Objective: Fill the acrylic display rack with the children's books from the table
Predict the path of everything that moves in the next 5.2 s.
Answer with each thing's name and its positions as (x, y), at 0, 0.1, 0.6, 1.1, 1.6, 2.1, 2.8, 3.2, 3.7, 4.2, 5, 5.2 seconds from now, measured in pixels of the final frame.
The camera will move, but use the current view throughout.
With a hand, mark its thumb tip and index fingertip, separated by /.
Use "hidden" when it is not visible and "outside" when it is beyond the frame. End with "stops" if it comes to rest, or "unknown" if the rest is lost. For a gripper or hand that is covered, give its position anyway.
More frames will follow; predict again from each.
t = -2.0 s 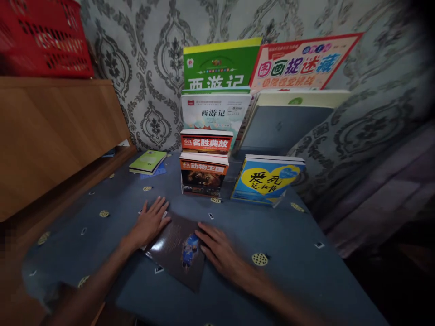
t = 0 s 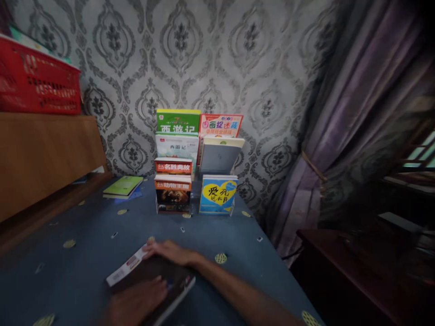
dark blue Charlie IX book with gold title: (151, 283) (150, 272) (142, 239) (156, 243) (161, 237) (166, 237) (173, 263) (171, 264) stops
right hand: (151, 244)/(140, 258) (162, 231)/(146, 256) (157, 248)/(154, 246) (168, 234)/(165, 242) (181, 227)/(171, 239) (184, 228)/(174, 237) (182, 241)/(182, 231) (144, 256)/(143, 240) (170, 253)/(175, 233) (177, 324)/(173, 280) (177, 279)/(176, 252) (178, 277)/(177, 251)

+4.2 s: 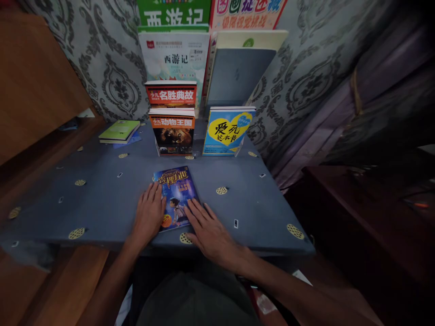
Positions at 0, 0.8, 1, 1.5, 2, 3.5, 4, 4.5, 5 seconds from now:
dark blue Charlie IX book with gold title: (177, 197) (175, 198) (175, 197) (182, 191) (192, 175) (270, 9) (261, 42) (251, 50) (245, 60)
left hand: (165, 197)/(164, 185) (160, 191)/(158, 182) (159, 188)/(155, 182) (166, 179)/(163, 173) (170, 172)/(169, 167) outside (258, 27)/(251, 18) (248, 37)/(241, 31) (239, 49)/(235, 45)
right hand: (184, 234)/(180, 208) (183, 207)/(181, 188) (183, 206)/(182, 188) (197, 188)/(194, 176) (214, 180)/(207, 176) (292, 30)/(273, 38) (267, 55)/(257, 64) (259, 60)/(254, 71) (257, 65)/(254, 71)

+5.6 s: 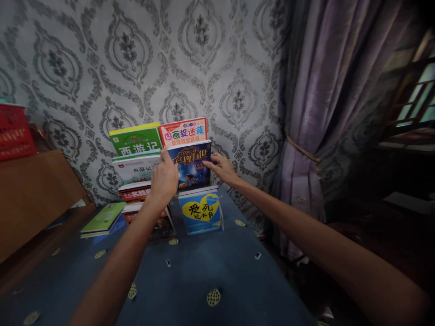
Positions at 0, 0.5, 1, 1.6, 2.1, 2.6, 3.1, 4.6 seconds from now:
left hand: (176, 164)/(170, 151) (174, 165)/(180, 153) (175, 168)/(183, 153) (172, 148)/(175, 149) (176, 155)/(174, 152) (158, 146)/(160, 147) (170, 148)/(171, 149) (175, 160)/(175, 153)
right hand: (203, 161)/(207, 168) (205, 161)/(207, 162) (205, 161)/(210, 151) (205, 150)/(203, 152) (203, 147)/(203, 153) (202, 142)/(205, 151) (204, 140)/(200, 148) (206, 172)/(203, 158)

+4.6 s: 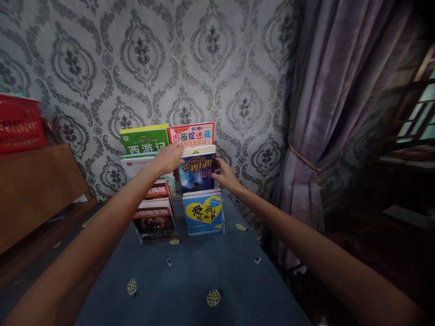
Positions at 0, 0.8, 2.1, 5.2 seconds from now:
left hand: (182, 161)/(182, 154) (181, 160)/(182, 154) (188, 176)/(186, 157) (123, 288)/(142, 287)
right hand: (211, 175)/(208, 160) (214, 180)/(211, 175) (207, 169)/(210, 163) (177, 245)/(171, 242)

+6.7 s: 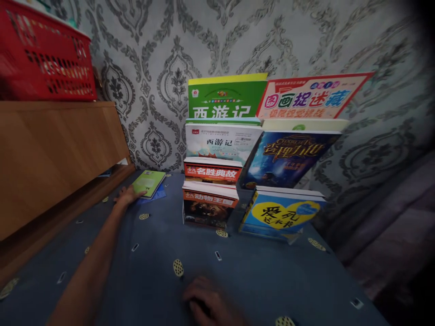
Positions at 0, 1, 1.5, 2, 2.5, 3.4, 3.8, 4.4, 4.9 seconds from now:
light green book with a girl on the cover: hidden (145, 184) (137, 191) (127, 200) (122, 201) (131, 257) (133, 301) outside outside
right hand: (193, 304)/(182, 306) (191, 302)/(182, 307) (190, 304)/(181, 308) (189, 304)/(179, 310) (191, 310)/(178, 312) (194, 287)/(186, 281) (192, 290)/(184, 287) (176, 325)/(163, 309) (192, 274)/(188, 251)

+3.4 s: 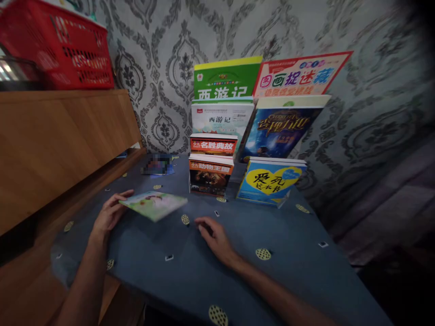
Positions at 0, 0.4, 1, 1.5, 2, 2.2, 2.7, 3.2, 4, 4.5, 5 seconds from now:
light green book with a girl on the cover: (154, 204) (157, 228) (196, 241) (202, 244) (201, 240) (202, 240) (202, 240) (201, 239) (198, 243) (194, 246) (195, 246)
black and navy paperback book: (156, 164) (156, 164) (156, 164) (156, 164) (158, 163) (157, 162) (159, 163) (155, 169) (151, 174) stops
left hand: (128, 204)/(124, 202) (133, 213)/(135, 209) (180, 219)/(179, 205) (161, 184)/(160, 180) (168, 170)/(159, 165) (165, 170)/(159, 167) (167, 171)/(165, 166) (162, 174)/(164, 175) (179, 224)/(187, 210) (176, 220)/(187, 211) (211, 276)/(224, 267)
right hand: (199, 227)/(193, 224) (197, 229)/(192, 228) (186, 245)/(177, 237) (197, 224)/(195, 210) (198, 223)/(196, 210) (198, 223)/(196, 210) (199, 223)/(197, 210) (198, 222)/(197, 210) (190, 226)/(186, 212) (205, 219)/(201, 210) (210, 221)/(203, 211)

